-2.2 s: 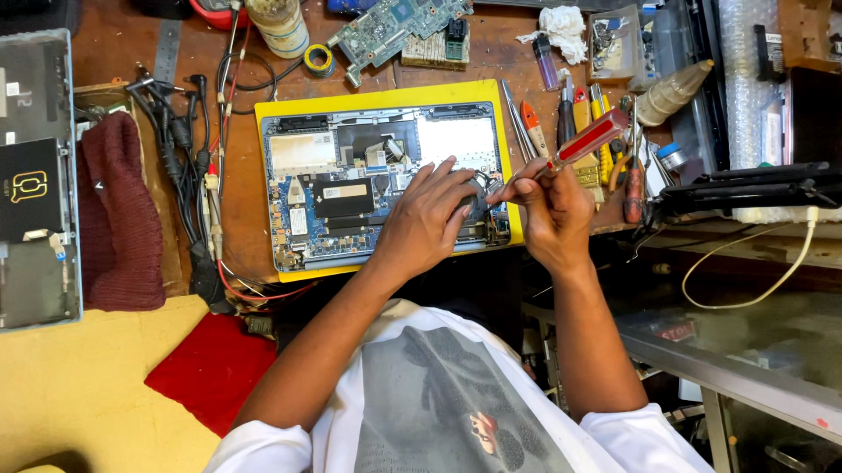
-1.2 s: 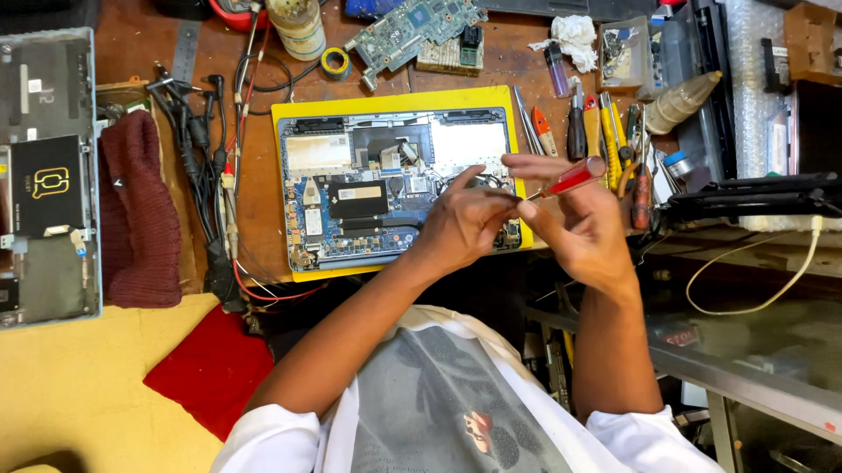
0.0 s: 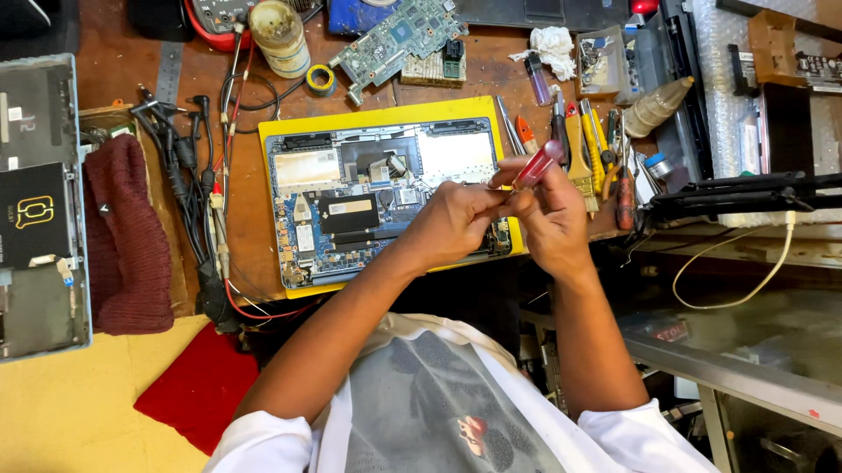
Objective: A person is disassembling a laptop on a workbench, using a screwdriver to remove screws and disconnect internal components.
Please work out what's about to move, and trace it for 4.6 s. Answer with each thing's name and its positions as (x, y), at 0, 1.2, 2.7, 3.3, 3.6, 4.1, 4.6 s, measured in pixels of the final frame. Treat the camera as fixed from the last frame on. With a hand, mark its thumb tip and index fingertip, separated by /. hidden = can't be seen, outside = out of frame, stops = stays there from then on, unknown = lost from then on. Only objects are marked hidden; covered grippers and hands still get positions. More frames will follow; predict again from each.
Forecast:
red-handled screwdriver: (526, 176) (526, 186) (534, 176) (589, 150) (588, 141) (566, 133) (542, 141)
left hand: (503, 212)/(510, 215) (512, 216)/(517, 220) (481, 210)/(482, 197) (485, 220)/(484, 209) (450, 179)/(454, 185) (359, 169)/(378, 153) (274, 189)/(302, 177)
right hand: (520, 193)/(508, 164) (497, 206)/(500, 201) (505, 200)/(486, 195) (551, 170)/(537, 163) (546, 154)/(540, 144) (541, 149)/(536, 145) (535, 150)/(525, 148)

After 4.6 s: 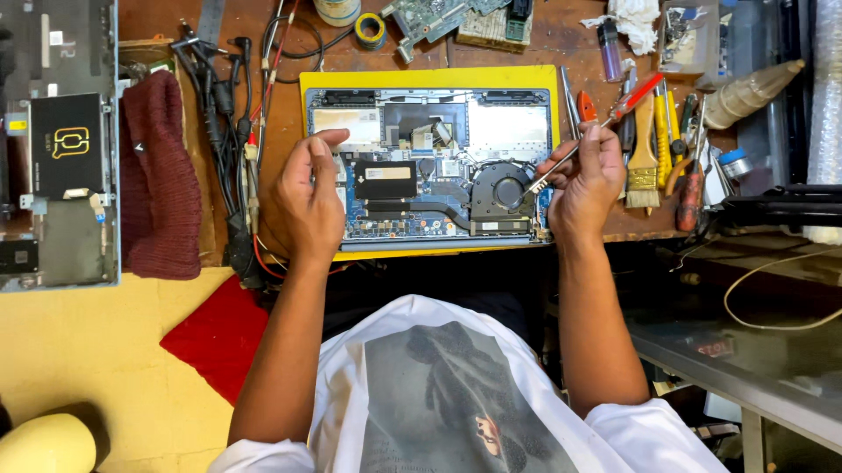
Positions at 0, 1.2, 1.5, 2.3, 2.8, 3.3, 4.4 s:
red-handled screwdriver: (609, 121) (464, 181) (452, 185) (408, 216) (403, 208) (393, 202) (390, 211)
left hand: (313, 144)/(343, 134) (285, 157)/(333, 152) (284, 158)/(334, 155) (385, 231)/(399, 205) (391, 233)/(399, 230) (394, 228)/(398, 230) (403, 234)/(393, 234)
right hand: (599, 131)/(587, 128) (417, 211)/(425, 204) (409, 214)/(414, 207) (380, 231)/(380, 233) (404, 203)/(373, 204) (413, 154)/(379, 211) (377, 231)/(362, 228)

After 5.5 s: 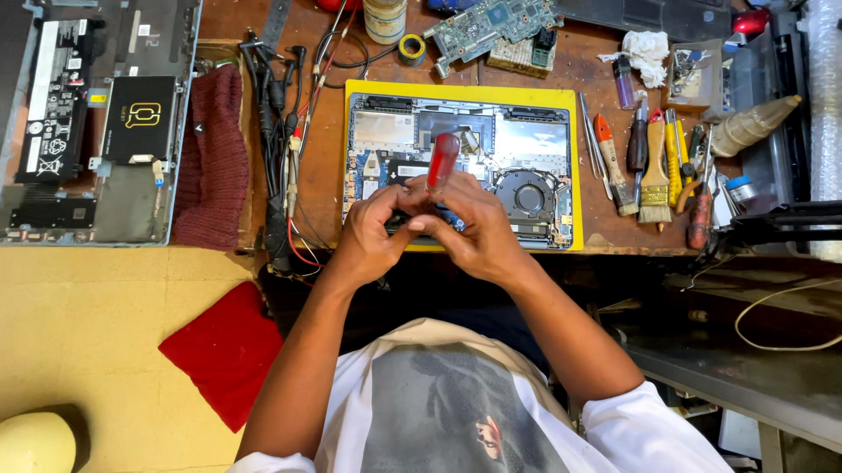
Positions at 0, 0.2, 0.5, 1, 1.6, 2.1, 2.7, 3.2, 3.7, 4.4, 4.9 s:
red-handled screwdriver: (437, 181) (450, 174) (520, 136) (520, 129) (424, 148) (365, 168) (337, 173) (305, 178) (324, 160) (335, 164) (328, 159)
left hand: (428, 219)/(422, 212) (415, 215)/(408, 195) (364, 206)/(374, 190) (388, 214)/(384, 217) (329, 205)/(343, 189) (329, 218)/(340, 193) (335, 216)/(353, 201) (346, 200)/(341, 212) (339, 191)/(347, 195) (345, 204)/(332, 204) (359, 207)/(341, 196)
right hand: (406, 220)/(405, 205) (418, 207)/(414, 207) (465, 170)/(455, 165) (463, 163)/(458, 156) (379, 186)/(377, 179) (337, 199)/(341, 197) (280, 148)/(300, 169) (308, 125)/(281, 180) (312, 183)/(301, 186) (314, 203)/(310, 190) (320, 200)/(322, 196)

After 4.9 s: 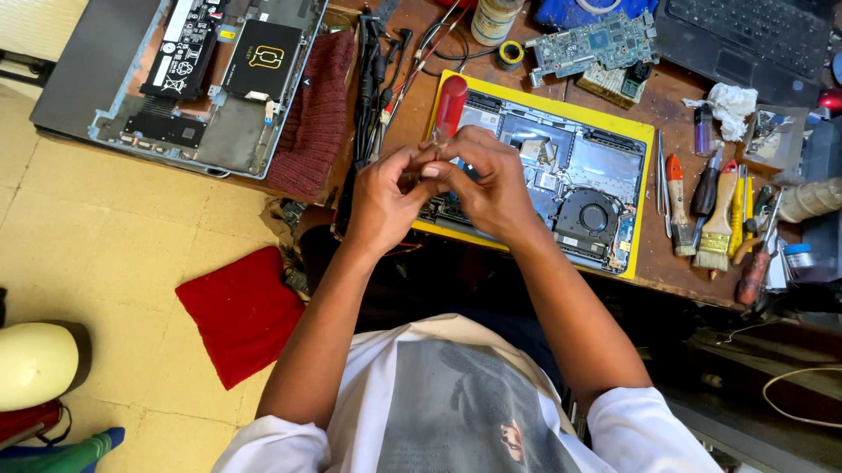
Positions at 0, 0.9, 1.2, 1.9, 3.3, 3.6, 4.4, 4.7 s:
red-handled screwdriver: (443, 129) (461, 131) (452, 137) (446, 122) (421, 145) (424, 155) (559, 100) (608, 87)
left hand: (450, 182)/(436, 169) (417, 192)/(430, 185) (414, 193)/(427, 188) (427, 192)/(419, 198) (435, 189)/(429, 183) (427, 188)/(417, 187) (427, 187)/(430, 186) (494, 178)/(510, 171)
right hand: (424, 165)/(427, 162) (439, 165)/(440, 145) (435, 167)/(434, 149) (461, 104)/(433, 115) (415, 170)/(410, 174) (406, 187)/(409, 181) (501, 132)/(495, 126) (551, 129)/(544, 121)

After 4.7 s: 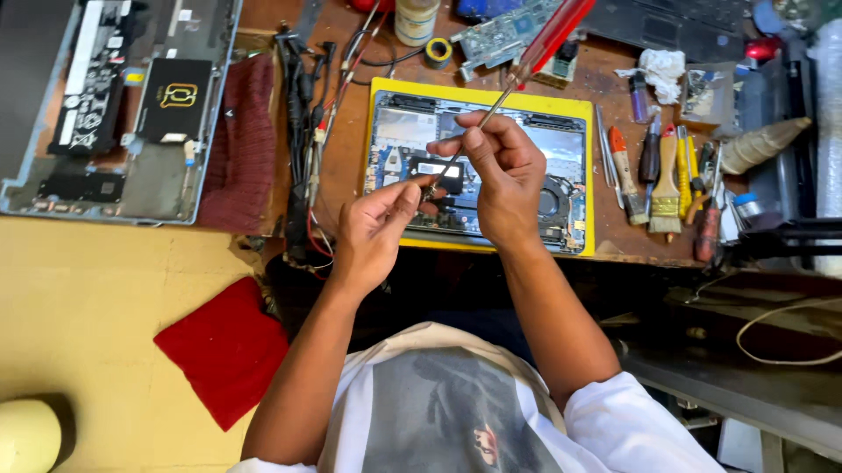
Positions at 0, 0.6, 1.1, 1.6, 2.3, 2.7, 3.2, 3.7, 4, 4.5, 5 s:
red-handled screwdriver: (514, 81) (612, 139) (602, 134) stops
opened laptop with exposed motherboard and fan: (476, 171) (476, 171) (479, 173) (478, 172) (498, 161) (489, 165) (480, 170) stops
left hand: (422, 188)/(439, 178) (376, 149)/(371, 146) (378, 138)/(379, 151) (380, 127)/(373, 144) (400, 110)/(374, 144) (392, 142)/(371, 125) (383, 172)/(375, 149) (384, 231)/(372, 216) (382, 231)/(369, 226) (382, 226)/(372, 217) (379, 226)/(371, 213)
right hand: (470, 131)/(462, 123) (622, 181)/(622, 162) (595, 155)/(594, 153) (590, 147)/(589, 150) (601, 130)/(607, 128) (586, 139)/(614, 129) (565, 141)/(594, 127) (396, 207)/(391, 203) (389, 210)/(395, 211) (385, 211)/(396, 216) (383, 210)/(385, 206)

